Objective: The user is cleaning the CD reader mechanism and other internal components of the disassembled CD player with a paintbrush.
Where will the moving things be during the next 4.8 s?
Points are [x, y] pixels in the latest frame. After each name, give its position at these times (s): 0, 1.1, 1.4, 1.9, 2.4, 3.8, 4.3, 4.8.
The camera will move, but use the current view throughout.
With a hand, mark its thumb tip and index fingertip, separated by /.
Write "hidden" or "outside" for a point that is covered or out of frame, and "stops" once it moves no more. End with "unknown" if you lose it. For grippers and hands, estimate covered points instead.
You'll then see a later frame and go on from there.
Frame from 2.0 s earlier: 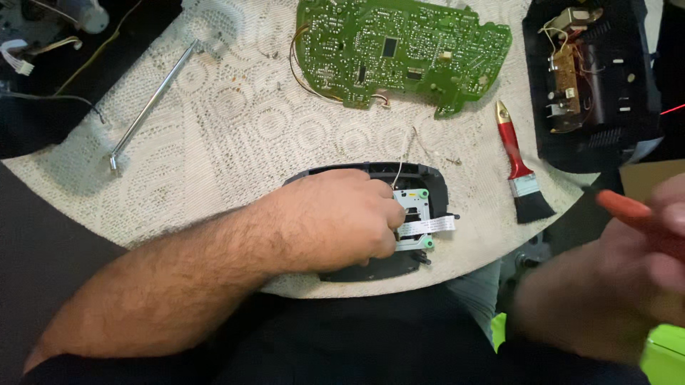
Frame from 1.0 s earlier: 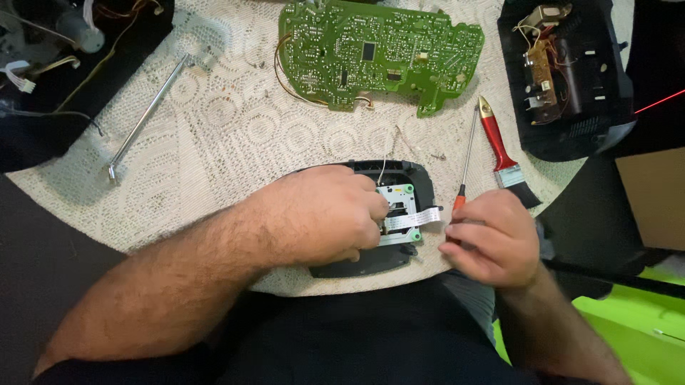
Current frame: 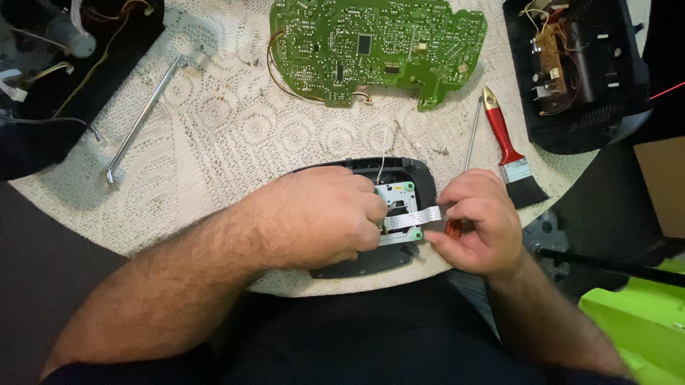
CD reader mechanism: [395, 214] [395, 214] [395, 214] [395, 214] [377, 219] [371, 177] [358, 135] [306, 102]
left hand: [357, 249]/[346, 246] [316, 147]/[320, 139] [334, 163]/[327, 155] [349, 270]/[354, 203] [348, 248]/[361, 203] [339, 206]/[363, 160] [318, 151]/[357, 125] [267, 129]/[328, 100]
right hand: [426, 236]/[450, 215] [417, 239]/[433, 197] [414, 233]/[416, 192] [418, 245]/[414, 204] [415, 244]/[418, 209] [430, 245]/[434, 180] [401, 225]/[402, 213] [361, 200]/[376, 205]

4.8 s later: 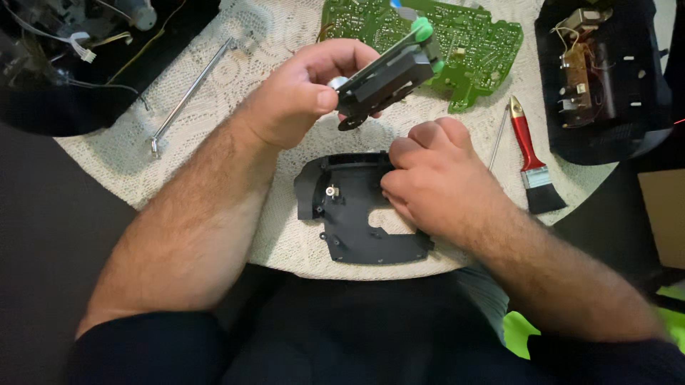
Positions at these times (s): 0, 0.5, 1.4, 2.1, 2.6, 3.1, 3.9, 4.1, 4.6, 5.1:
CD reader mechanism: [385, 75] [369, 36] [443, 76] [441, 82] [398, 65] [404, 63] [389, 53] [389, 59] [390, 62] [374, 54]
left hand: [341, 99]/[383, 85] [323, 54]/[372, 55] [410, 118]/[441, 31] [432, 143]/outside [403, 117]/[411, 31] [410, 109]/[414, 36] [382, 49]/[416, 40] [382, 55]/[413, 40] [386, 55]/[413, 44] [333, 6]/[422, 48]
right hand: [392, 188]/[405, 194] [373, 131]/[389, 137] [465, 112]/outside [421, 157]/[496, 3] outside [524, 193]/[537, 171] [478, 198]/[478, 197] [491, 195]/[483, 194] [497, 194]/[495, 192] [518, 164]/[525, 158]

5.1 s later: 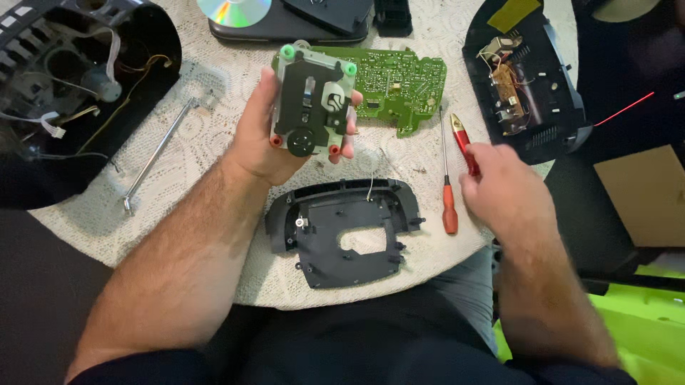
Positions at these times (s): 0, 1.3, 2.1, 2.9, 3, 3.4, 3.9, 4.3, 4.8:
CD reader mechanism: [312, 103] [338, 144] [339, 145] [342, 150] [341, 149] [342, 151] stops
red-handled paintbrush: [471, 163] [417, 118] [417, 126] [418, 130] [417, 129] [416, 131] [415, 131] [415, 133] [417, 136]
left hand: [268, 71]/[352, 93] [305, 99]/[371, 157] [310, 100]/[368, 166] [315, 105]/[368, 155] [316, 105]/[368, 156] [315, 106]/[368, 158] [315, 105]/[367, 160] [315, 109]/[362, 154] [316, 111]/[362, 152]
right hand: [464, 176]/[469, 169] [371, 176]/[371, 99] [371, 181]/[372, 103] [371, 176]/[372, 106] [377, 166]/[372, 105] [375, 167]/[373, 107] [370, 175]/[373, 107] [376, 170]/[373, 107] [369, 186]/[374, 111]

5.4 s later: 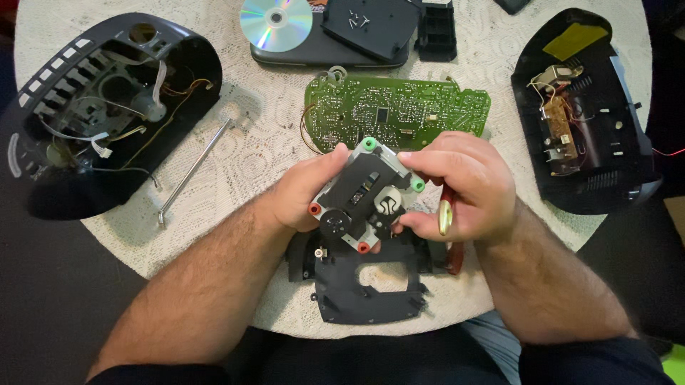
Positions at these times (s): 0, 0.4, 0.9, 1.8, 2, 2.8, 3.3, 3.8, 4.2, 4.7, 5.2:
CD reader mechanism: [365, 196] [365, 190] [358, 183] [354, 180] [355, 179] [361, 184] [357, 186] [354, 162] [349, 158] [364, 174] [365, 170]
red-handled paintbrush: [446, 197] [571, 195] [525, 236] [519, 227] [517, 205] [508, 219] [534, 187] [456, 294] [474, 267] [470, 272] [467, 254]
left hand: [344, 149]/[380, 182] [344, 145]/[396, 181] [336, 139]/[391, 175] [329, 142]/[386, 166] [331, 143]/[391, 168] [341, 149]/[391, 175] [334, 150]/[384, 165] [318, 128]/[381, 142] [302, 129]/[362, 151] [336, 144]/[383, 154] [342, 145]/[391, 151]
right hand: [399, 226]/[402, 157] [636, 218]/[580, 181] [525, 263]/[491, 232] [487, 233]/[509, 218] [487, 213]/[512, 205] [473, 222]/[493, 219] [521, 191]/[549, 191] [431, 299]/[440, 288] [439, 277]/[446, 261] [443, 272]/[451, 264] [441, 279]/[449, 265]

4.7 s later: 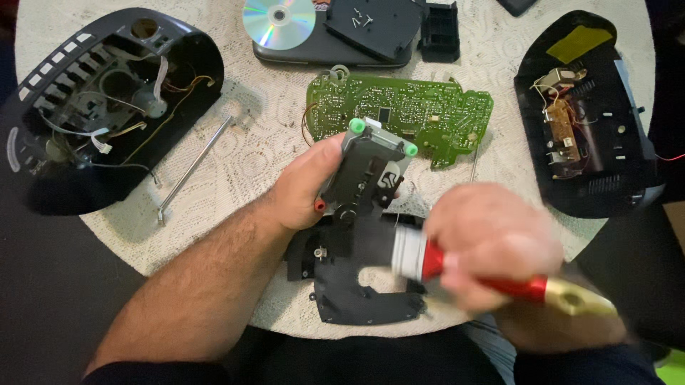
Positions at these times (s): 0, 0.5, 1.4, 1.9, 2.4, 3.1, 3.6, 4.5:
CD reader mechanism: [365, 173] [367, 169] [369, 195] [370, 197] [372, 203] [370, 204] [372, 203] [373, 152]
red-handled paintbrush: [471, 273] [468, 255] [460, 203] [460, 209] [458, 214] [462, 218] [459, 216] [485, 273]
left hand: [338, 142]/[385, 153] [344, 143]/[393, 151] [348, 150]/[391, 174] [349, 152]/[382, 176] [352, 157]/[388, 172] [352, 157]/[388, 177] [350, 155]/[403, 175] [362, 156]/[382, 101]
right hand: [444, 273]/[451, 265] [442, 280]/[450, 266] [399, 237]/[409, 158] [400, 237]/[409, 161] [399, 243]/[412, 167] [404, 231]/[411, 172] [399, 232]/[411, 170] [495, 310]/[475, 268]

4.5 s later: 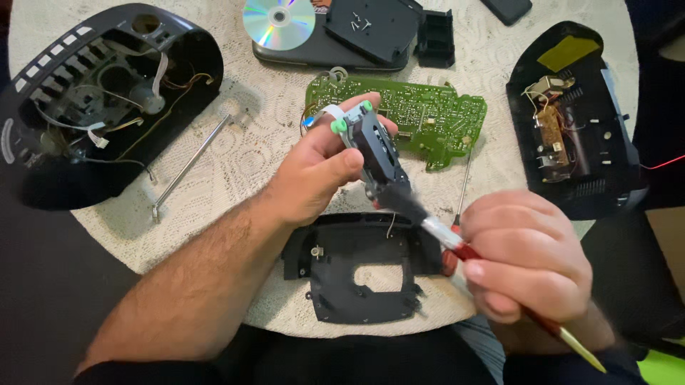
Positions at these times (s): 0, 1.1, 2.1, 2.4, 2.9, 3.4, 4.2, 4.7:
CD reader mechanism: [371, 152] [347, 134] [340, 128] [342, 139] [331, 146] [349, 169] [362, 201] [363, 204]
red-handled paintbrush: [482, 267] [459, 269] [453, 231] [435, 240] [522, 197] [503, 228] [454, 211] [454, 212]
left hand: [362, 155]/[380, 102] [321, 117]/[361, 94] [299, 108]/[361, 93] [307, 114]/[366, 100] [297, 119]/[370, 93] [321, 130]/[398, 131] [352, 153]/[397, 157] [353, 153]/[395, 155]
right hand: [492, 302]/[472, 263] [444, 307]/[441, 271] [442, 264]/[438, 240] [427, 279]/[423, 248] [531, 207]/[512, 208] [477, 233]/[480, 228] [393, 238]/[404, 158] [394, 238]/[405, 161]

